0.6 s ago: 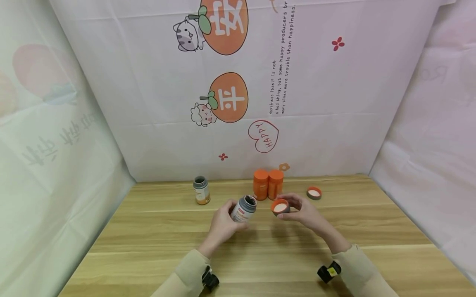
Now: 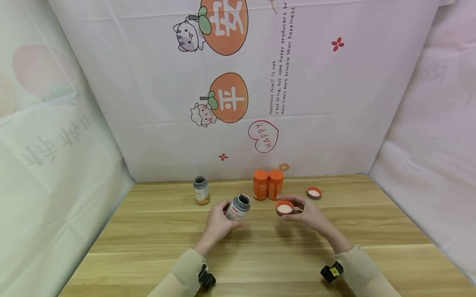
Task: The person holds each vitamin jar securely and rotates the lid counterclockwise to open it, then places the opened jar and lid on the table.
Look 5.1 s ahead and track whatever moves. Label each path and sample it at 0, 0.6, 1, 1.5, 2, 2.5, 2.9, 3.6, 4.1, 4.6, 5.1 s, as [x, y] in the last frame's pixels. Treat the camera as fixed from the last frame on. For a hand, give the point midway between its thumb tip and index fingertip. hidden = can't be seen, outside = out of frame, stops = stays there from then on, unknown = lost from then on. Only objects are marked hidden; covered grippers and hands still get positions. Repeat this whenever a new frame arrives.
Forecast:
gray vitamin jar with white label: [237, 208] [229, 206] [223, 205] [216, 204] [211, 206] [207, 206] [203, 206] [201, 205] stops
gray and orange jar lid: [285, 209] [290, 209] [295, 209] [301, 209] [306, 209] [311, 209] [314, 209] [316, 208] stops
left hand: [245, 214] [236, 211] [231, 210] [224, 208] [219, 208] [214, 208] [211, 208] [208, 207] [207, 207] stops
right hand: [286, 207] [291, 208] [296, 209] [303, 208] [308, 207] [313, 208] [315, 208] [319, 209] [321, 208] stops

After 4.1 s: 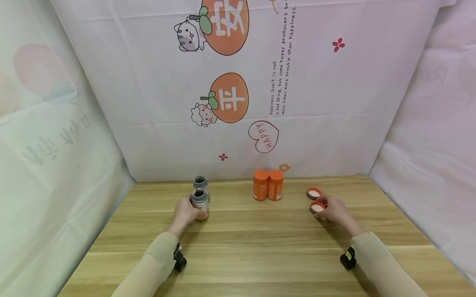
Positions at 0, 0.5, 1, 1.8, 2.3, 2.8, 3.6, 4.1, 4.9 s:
left hand: [207, 207] [206, 206] [205, 204] [204, 205] [203, 204] [203, 204] [195, 208] [199, 214] [216, 214]
right hand: [321, 208] [322, 208] [324, 207] [325, 205] [327, 205] [328, 205] [332, 209] [330, 213] [315, 215]

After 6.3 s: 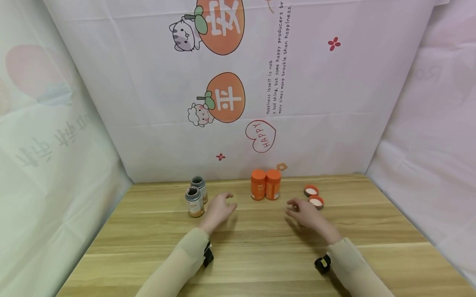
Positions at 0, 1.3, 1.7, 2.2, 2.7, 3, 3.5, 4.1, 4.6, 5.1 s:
orange vitamin jar with orange lid: [258, 185] [258, 185] [258, 185] [258, 184] [258, 185] [256, 186] [251, 188] [249, 189] [249, 192] [252, 197]
left hand: [240, 200] [257, 189] [261, 188] [263, 188] [263, 189] [262, 190] [257, 190] [254, 194] [254, 197] [256, 202]
right hand: [291, 207] [287, 206] [287, 206] [287, 206] [286, 205] [285, 205] [285, 205] [283, 205] stops

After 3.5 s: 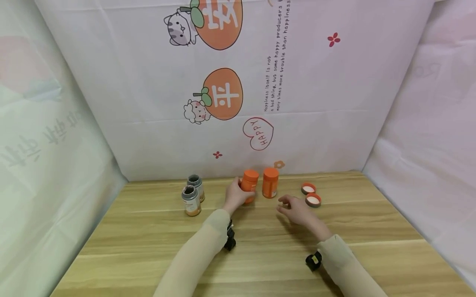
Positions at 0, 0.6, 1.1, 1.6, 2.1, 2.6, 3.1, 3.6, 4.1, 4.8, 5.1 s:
orange vitamin jar with orange lid: [249, 186] [247, 188] [247, 191] [250, 196] [251, 200] [253, 206] [254, 211] [256, 216] [258, 220] stops
left hand: [255, 189] [252, 193] [252, 196] [254, 200] [255, 205] [257, 211] [257, 218] [258, 223] [261, 227] [263, 228] [266, 228]
right hand: [283, 204] [281, 204] [280, 204] [278, 204] [278, 204] [277, 203] [274, 203] [269, 203] [265, 206] [267, 210] [268, 210]

